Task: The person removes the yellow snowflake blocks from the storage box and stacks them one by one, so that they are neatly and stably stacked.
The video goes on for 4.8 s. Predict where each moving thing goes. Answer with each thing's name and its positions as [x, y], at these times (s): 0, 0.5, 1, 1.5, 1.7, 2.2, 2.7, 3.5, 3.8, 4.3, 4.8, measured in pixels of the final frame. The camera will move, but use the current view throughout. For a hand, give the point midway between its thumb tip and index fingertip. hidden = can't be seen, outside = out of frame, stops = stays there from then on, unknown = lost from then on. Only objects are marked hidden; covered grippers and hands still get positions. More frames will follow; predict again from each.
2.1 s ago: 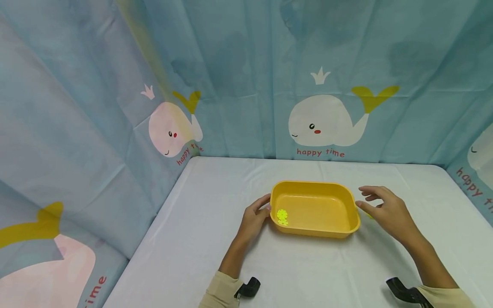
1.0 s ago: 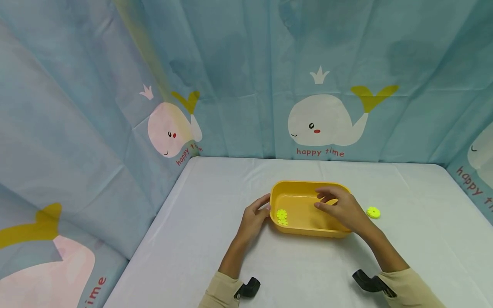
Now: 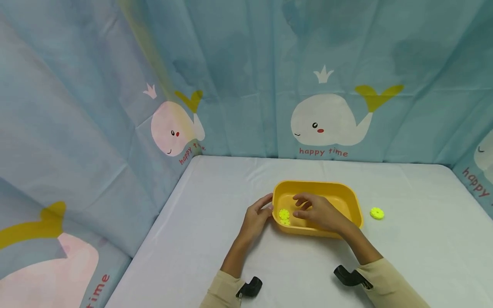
yellow snowflake block: [284, 214] [284, 214] [284, 214] [286, 217] [287, 217] [287, 216] [287, 214] [308, 204] [321, 201] [344, 199] [359, 199]
right hand: [289, 208] [283, 213] [280, 216] [282, 218] [283, 219] [283, 220] [283, 217] [304, 208] [317, 205] [341, 202] [357, 200]

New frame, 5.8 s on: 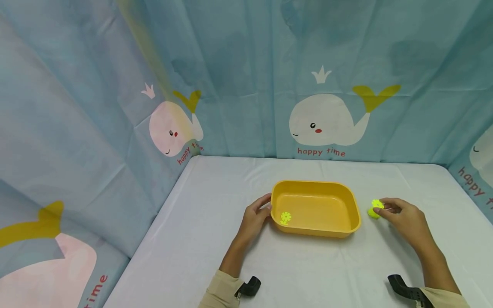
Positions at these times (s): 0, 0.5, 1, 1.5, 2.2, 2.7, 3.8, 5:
right hand: [376, 207] [375, 212] [375, 213] [375, 210] [366, 196] [344, 193] [296, 211] [279, 220]

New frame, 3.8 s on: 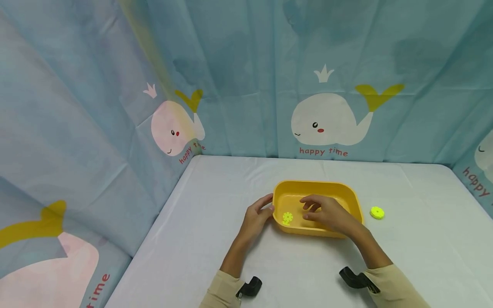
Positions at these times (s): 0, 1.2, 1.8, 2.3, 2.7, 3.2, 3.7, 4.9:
yellow snowflake block: [288, 216] [288, 216] [289, 216] [290, 217] [292, 216] [292, 216] [294, 216] [318, 206]
right hand: [298, 211] [280, 220] [283, 221] [286, 220] [287, 220] [288, 220] [290, 220] [317, 205]

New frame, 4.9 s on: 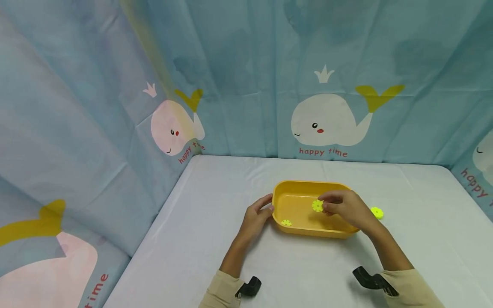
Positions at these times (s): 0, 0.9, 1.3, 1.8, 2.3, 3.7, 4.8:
yellow snowflake block: [318, 206] [360, 201] [373, 203] [381, 208] [383, 210] [378, 211] [377, 211]
right hand: [317, 205] [362, 198] [375, 200] [384, 206] [388, 209] [386, 211] [376, 197]

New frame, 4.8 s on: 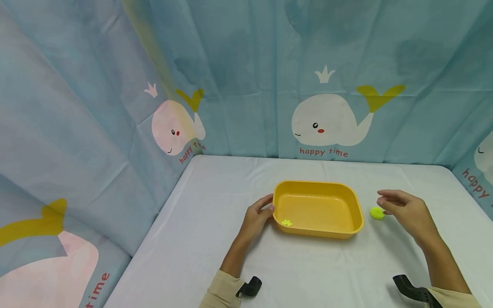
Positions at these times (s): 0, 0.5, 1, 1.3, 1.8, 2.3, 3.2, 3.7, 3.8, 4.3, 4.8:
yellow snowflake block: [287, 223] [287, 223] [287, 223] [287, 223] [287, 223] [287, 223] [287, 221] [289, 219] [291, 216] [310, 209] [334, 203]
right hand: [376, 197] [348, 196] [313, 206] [301, 211] [286, 218] [281, 222] [283, 223] [289, 217] [291, 215] [310, 208] [334, 201]

